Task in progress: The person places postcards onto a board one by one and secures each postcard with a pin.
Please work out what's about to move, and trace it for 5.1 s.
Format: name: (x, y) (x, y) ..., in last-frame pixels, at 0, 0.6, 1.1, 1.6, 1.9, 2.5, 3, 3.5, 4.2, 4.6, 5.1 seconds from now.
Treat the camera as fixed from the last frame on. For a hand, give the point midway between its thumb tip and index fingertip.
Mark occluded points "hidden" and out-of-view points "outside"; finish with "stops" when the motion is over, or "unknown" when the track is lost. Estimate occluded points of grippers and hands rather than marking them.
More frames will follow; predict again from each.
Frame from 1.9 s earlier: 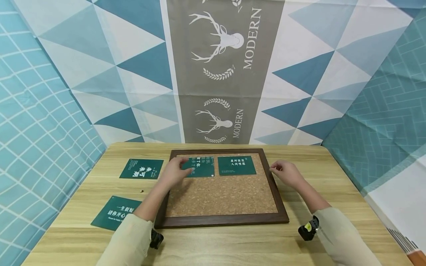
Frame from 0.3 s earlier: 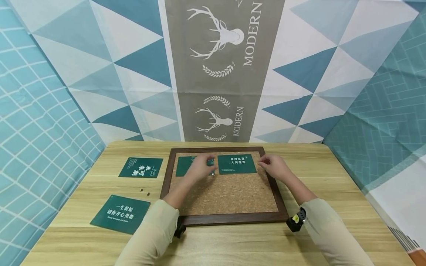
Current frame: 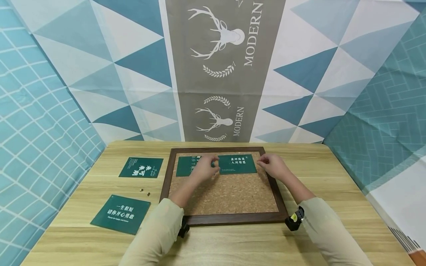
small metal pin: (257, 162) (255, 161) (255, 161) (255, 161) (255, 161) (255, 162) (255, 165) (254, 169) stops
left hand: (216, 164) (219, 165) (223, 168) (224, 169) stops

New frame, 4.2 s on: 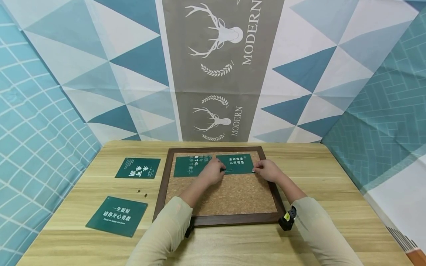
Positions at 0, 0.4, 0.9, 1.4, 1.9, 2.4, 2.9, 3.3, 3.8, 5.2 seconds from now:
right hand: (251, 171) (251, 171) (252, 171) (254, 171) (254, 170) (253, 171) (254, 171) (254, 170) (254, 170) (259, 161)

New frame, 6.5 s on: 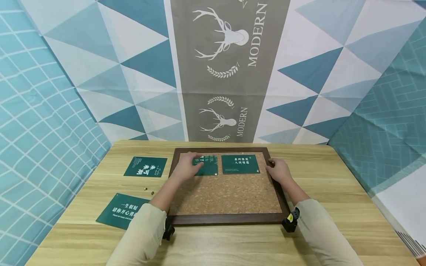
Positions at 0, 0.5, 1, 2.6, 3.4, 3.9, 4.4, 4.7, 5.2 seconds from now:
left hand: (198, 160) (189, 160) (182, 160) (157, 162) (146, 164) (138, 164) (132, 165) (128, 166) (125, 170)

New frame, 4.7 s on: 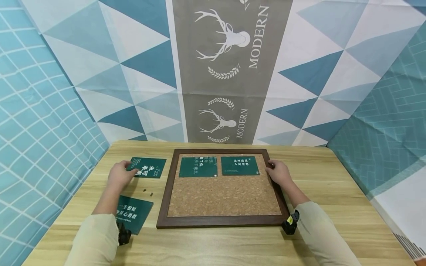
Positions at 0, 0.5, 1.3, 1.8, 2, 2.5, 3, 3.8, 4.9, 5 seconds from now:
green postcard with large white 未来可期 lettering: (144, 168) (144, 168) (144, 168) (143, 168) (145, 166) (147, 164) (145, 162) (147, 163) (157, 167) (158, 168)
left hand: (127, 167) (123, 171) (124, 172) (121, 172) (122, 171) (121, 166) (120, 162) (122, 164) (130, 167) (132, 168)

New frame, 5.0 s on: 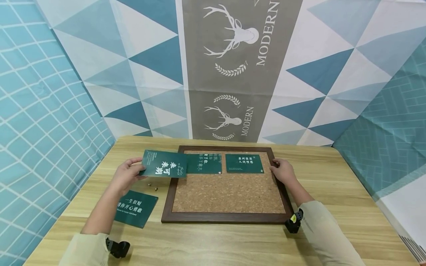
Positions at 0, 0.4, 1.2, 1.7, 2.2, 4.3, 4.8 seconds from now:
green postcard with large white 未来可期 lettering: (164, 164) (168, 166) (176, 174) (183, 176) (186, 180) (199, 187) (200, 187)
left hand: (138, 163) (142, 166) (151, 172) (158, 175) (161, 178) (175, 186) (176, 186)

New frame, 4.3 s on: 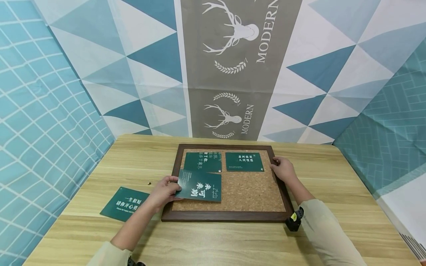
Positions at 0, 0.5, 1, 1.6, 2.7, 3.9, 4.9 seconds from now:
left hand: (175, 185) (176, 185) (177, 186) (179, 189) (178, 191) (180, 190) (167, 181)

